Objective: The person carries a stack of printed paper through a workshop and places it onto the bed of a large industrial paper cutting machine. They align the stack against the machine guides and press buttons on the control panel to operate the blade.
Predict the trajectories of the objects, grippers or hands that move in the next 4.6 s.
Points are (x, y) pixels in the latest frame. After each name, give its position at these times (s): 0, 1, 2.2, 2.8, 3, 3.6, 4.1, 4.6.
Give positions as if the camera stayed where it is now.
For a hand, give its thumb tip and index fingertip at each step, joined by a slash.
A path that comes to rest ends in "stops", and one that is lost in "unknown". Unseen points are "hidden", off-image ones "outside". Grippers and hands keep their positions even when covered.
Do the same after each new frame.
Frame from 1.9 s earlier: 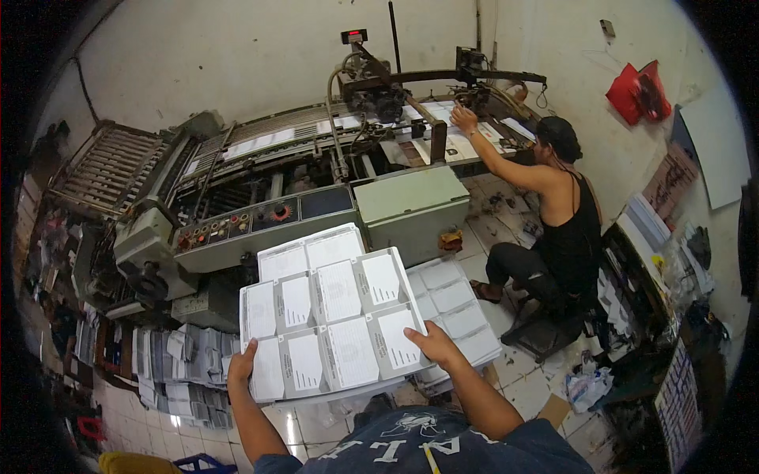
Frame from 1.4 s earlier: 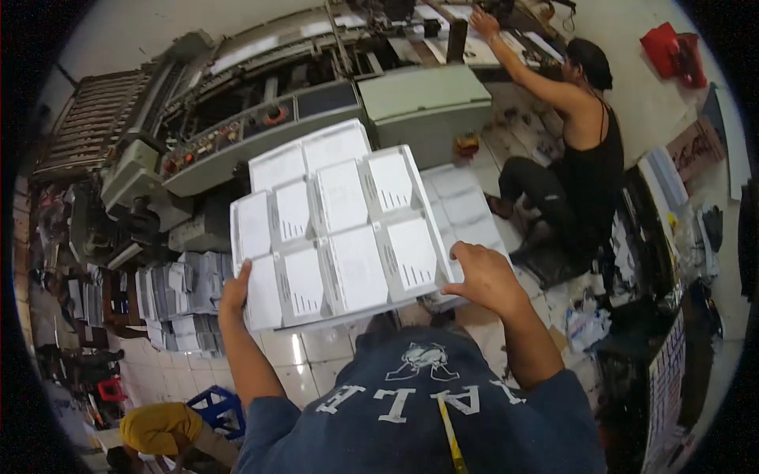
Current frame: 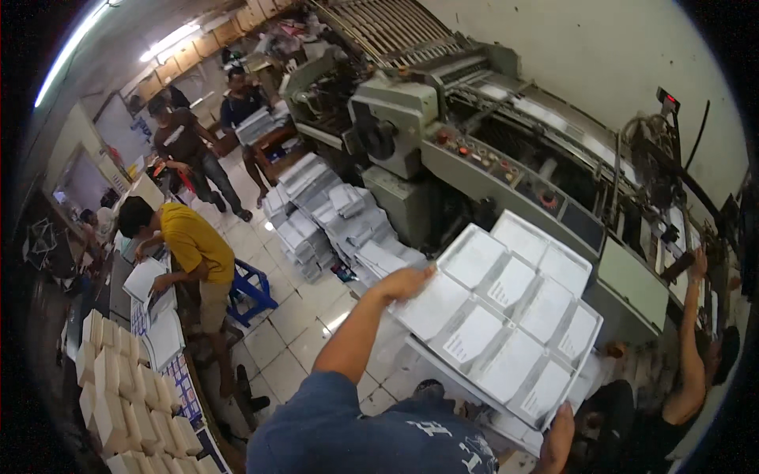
stack of printed paper sheets: (504, 325) (498, 322) (498, 323) (501, 317) (499, 316) (499, 317) (502, 300) (498, 299)
left hand: (436, 267)/(423, 283) (390, 319)/(394, 302) (448, 280)/(435, 288) (444, 276)/(431, 279) (433, 274)/(421, 277) (429, 267)/(420, 273) (420, 254)/(407, 259) (409, 244)/(400, 254)
right hand: (555, 402)/(560, 393) (530, 432)/(553, 421) (560, 376)/(553, 371) (550, 376)/(544, 371) (550, 373)/(543, 368) (550, 367)/(544, 363) (555, 348)/(550, 353) (533, 404)/(526, 393)

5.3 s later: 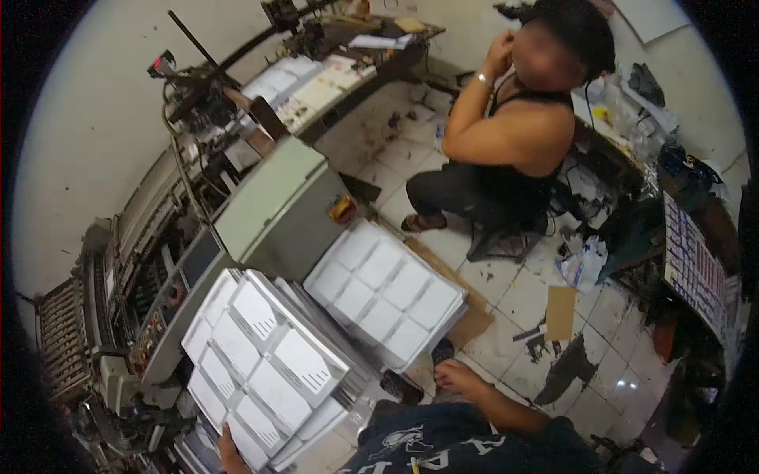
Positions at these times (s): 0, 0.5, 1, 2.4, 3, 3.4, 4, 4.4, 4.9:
stack of printed paper sheets: (255, 373) (260, 362) (264, 357) (250, 363) (251, 363) (253, 362) (260, 361) (269, 360) (267, 364)
left hand: (232, 421)/(243, 422) (228, 419)/(237, 421) (228, 414)/(236, 415) (215, 425)/(228, 426) (218, 425)/(232, 427) (228, 416)/(240, 420) (232, 418)/(245, 421) stops

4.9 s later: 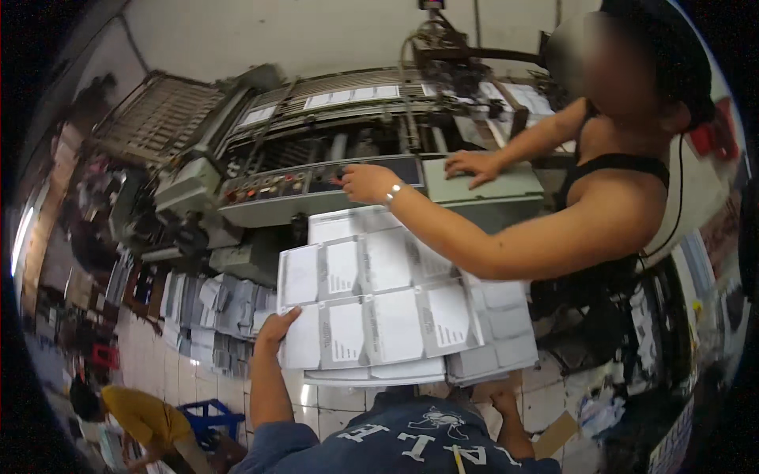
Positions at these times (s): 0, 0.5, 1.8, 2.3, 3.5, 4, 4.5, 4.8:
left hand: (300, 309)/(297, 316) (309, 308)/(307, 314) (300, 314)/(298, 320) (295, 315)/(292, 320) (293, 379)/(268, 336) (289, 373)/(274, 343) (286, 377)/(268, 346) (281, 371)/(266, 339)
right hand: (490, 397)/(496, 396) (492, 382)/(499, 371) (489, 372)/(497, 371) (494, 354)/(499, 350) (480, 333)/(483, 289) (415, 320)/(437, 294) (458, 361)/(475, 340) (462, 352)/(476, 337)

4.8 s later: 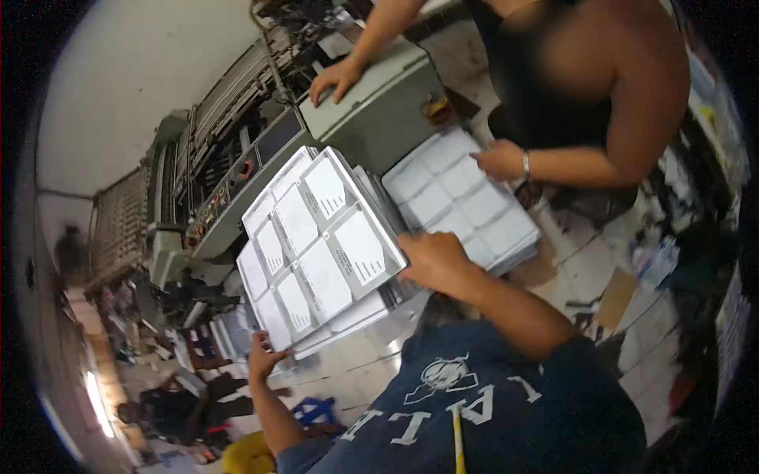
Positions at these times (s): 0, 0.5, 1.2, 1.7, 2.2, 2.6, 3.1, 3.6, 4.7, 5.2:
stack of printed paper sheets: (311, 249) (328, 238) (317, 248) (320, 249) (315, 260) (320, 253) (304, 255) stops
left hand: (289, 353)/(266, 333) (330, 311)/(300, 275) (395, 280)/(386, 255) (393, 281)/(386, 258) (391, 284)/(381, 261) (396, 280)/(386, 259) (398, 280)/(387, 260) (401, 280)/(390, 261) stops
right hand: (402, 276)/(413, 251) (425, 284)/(422, 257) (414, 268)/(403, 266) (411, 265)/(402, 268) (408, 260)/(397, 263) (412, 259)/(400, 266) (411, 263)/(404, 268) (412, 252)/(401, 259) (414, 257)/(404, 262) (414, 261)/(405, 261)

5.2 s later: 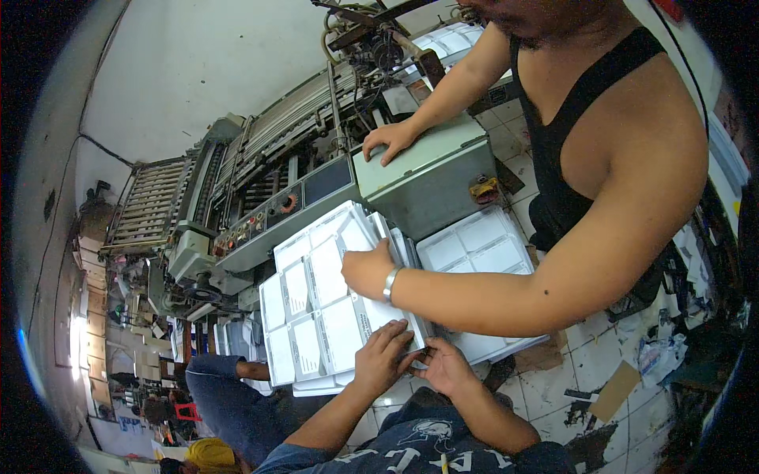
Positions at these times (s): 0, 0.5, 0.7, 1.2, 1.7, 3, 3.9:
stack of printed paper sheets: (325, 308) (325, 307) (327, 306) (328, 305) (336, 300) (342, 292) (341, 296)
right hand: (428, 340)/(419, 338) (428, 340)/(417, 338) (429, 340)/(418, 337) (430, 338)/(420, 337) (425, 340)/(417, 336) (422, 344)/(410, 342) (458, 349)/(441, 343)

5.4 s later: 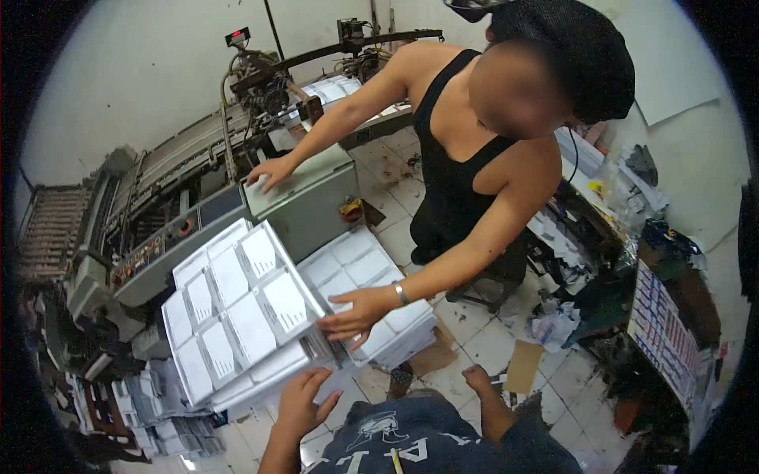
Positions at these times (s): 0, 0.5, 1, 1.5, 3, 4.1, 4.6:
left hand: (342, 394)/(330, 369) (351, 462)/(335, 448) (373, 466)/(359, 465) (406, 439)/(386, 436) (377, 387)/(359, 382) (404, 448)/(387, 448) (405, 452)/(391, 453)
right hand: (463, 380)/(467, 377) (455, 401)/(461, 389) (487, 381)/(488, 373) (509, 376)/(505, 372) (516, 361)/(513, 356) (493, 375)/(494, 367) (494, 373)/(495, 366)

